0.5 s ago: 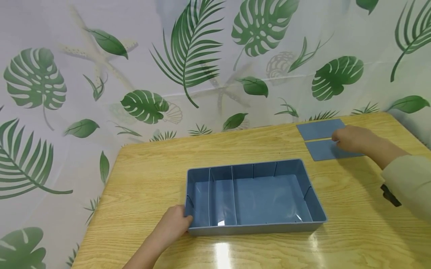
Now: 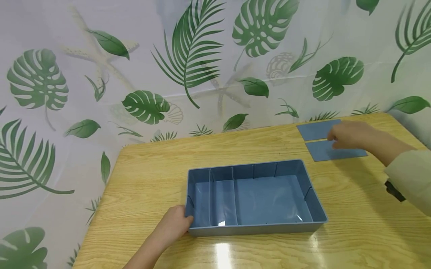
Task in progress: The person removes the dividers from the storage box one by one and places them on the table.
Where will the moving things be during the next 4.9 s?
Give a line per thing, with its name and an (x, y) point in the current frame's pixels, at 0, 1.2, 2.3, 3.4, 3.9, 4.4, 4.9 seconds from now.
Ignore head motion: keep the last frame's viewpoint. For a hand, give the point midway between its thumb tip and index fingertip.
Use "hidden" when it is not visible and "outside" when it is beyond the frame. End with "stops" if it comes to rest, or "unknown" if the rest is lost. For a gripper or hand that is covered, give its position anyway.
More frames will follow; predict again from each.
right hand: (328, 145) (302, 152) (266, 162) (239, 180) (238, 193) (240, 195) (240, 197)

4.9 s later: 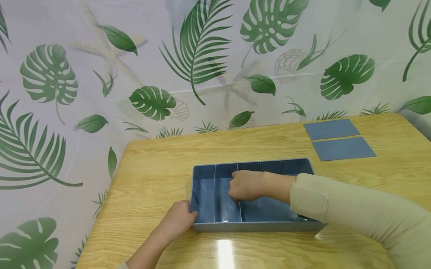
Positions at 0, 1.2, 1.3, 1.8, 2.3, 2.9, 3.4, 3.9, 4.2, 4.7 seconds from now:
blue plastic divider: (240, 197) (239, 196) (239, 194) (239, 192) (239, 189) (239, 184) (242, 180) (252, 175) (264, 168) (281, 166)
right hand: (245, 194) (244, 192) (244, 192) (244, 190) (244, 189) (245, 183) (248, 177) (257, 173) (268, 170) (283, 168)

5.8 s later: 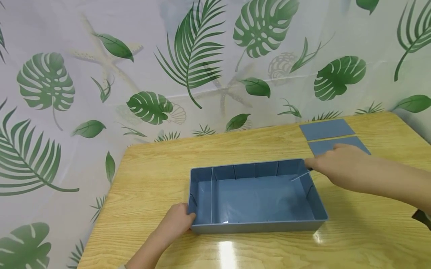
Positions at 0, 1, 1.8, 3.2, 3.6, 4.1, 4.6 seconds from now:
blue plastic divider: (325, 164) (357, 154) (360, 156) (352, 164) (352, 167) (352, 170) (352, 171)
right hand: (316, 166) (346, 156) (347, 156) (344, 163) (344, 165) (346, 169) (347, 168)

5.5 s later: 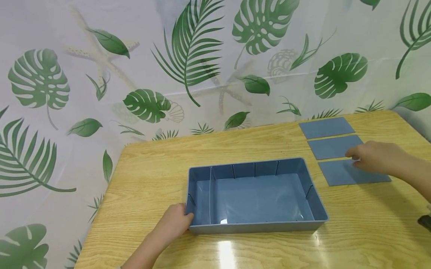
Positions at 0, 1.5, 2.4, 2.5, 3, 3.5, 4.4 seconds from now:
right hand: (346, 161) (303, 164) (263, 167) (259, 168) (241, 175) (222, 183) (215, 191)

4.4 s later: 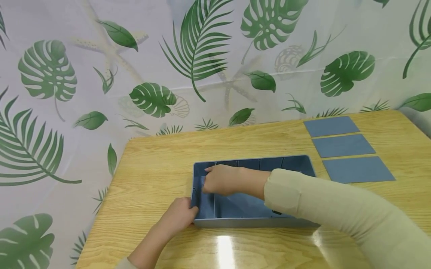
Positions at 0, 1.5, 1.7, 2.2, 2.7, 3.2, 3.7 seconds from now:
blue plastic divider: (215, 194) (215, 192) (215, 192) (213, 187) (215, 177) (230, 170) (254, 161)
right hand: (220, 187) (224, 191) (224, 191) (220, 187) (225, 178) (240, 168) (264, 161)

